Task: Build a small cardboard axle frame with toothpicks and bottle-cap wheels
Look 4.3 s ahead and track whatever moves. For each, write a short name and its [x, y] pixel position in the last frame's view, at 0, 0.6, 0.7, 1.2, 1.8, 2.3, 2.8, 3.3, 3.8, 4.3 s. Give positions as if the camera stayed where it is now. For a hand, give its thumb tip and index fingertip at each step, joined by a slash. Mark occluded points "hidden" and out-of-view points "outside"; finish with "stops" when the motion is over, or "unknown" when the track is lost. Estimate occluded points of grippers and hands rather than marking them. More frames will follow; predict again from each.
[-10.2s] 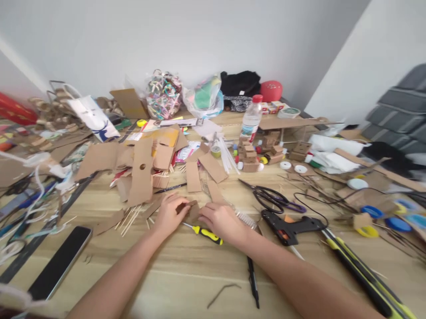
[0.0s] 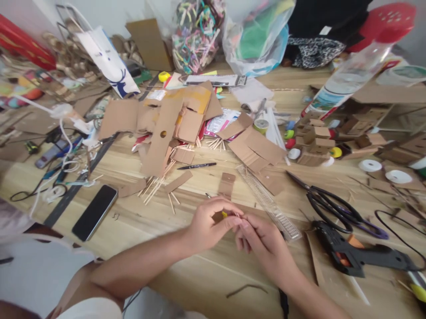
thin pale pink straw: [239, 218] [235, 218] [232, 219] [226, 206] [233, 223] [231, 238] [230, 254] [232, 260] [261, 257] [269, 237]
large black scissors: [325, 205] [325, 205] [325, 205] [319, 197] [340, 197] [262, 245] [262, 245] [262, 244] [288, 242] [334, 228]
left hand: [242, 213]/[244, 218] [240, 210]/[237, 221] [234, 205]/[232, 218] [237, 200]/[232, 198] [250, 205]/[238, 204] [261, 209]/[240, 211] [263, 213]/[240, 214] [265, 214]/[238, 217] [313, 211]/[264, 210] [319, 207]/[276, 205]
right hand: [236, 216]/[235, 237] [232, 222]/[238, 242] [232, 224]/[234, 244] [325, 196]/[329, 205] [306, 204]/[313, 206] [267, 256]/[252, 252] [265, 257]/[249, 251] [262, 252]/[252, 254] [294, 249]/[269, 249] [329, 218]/[304, 227]

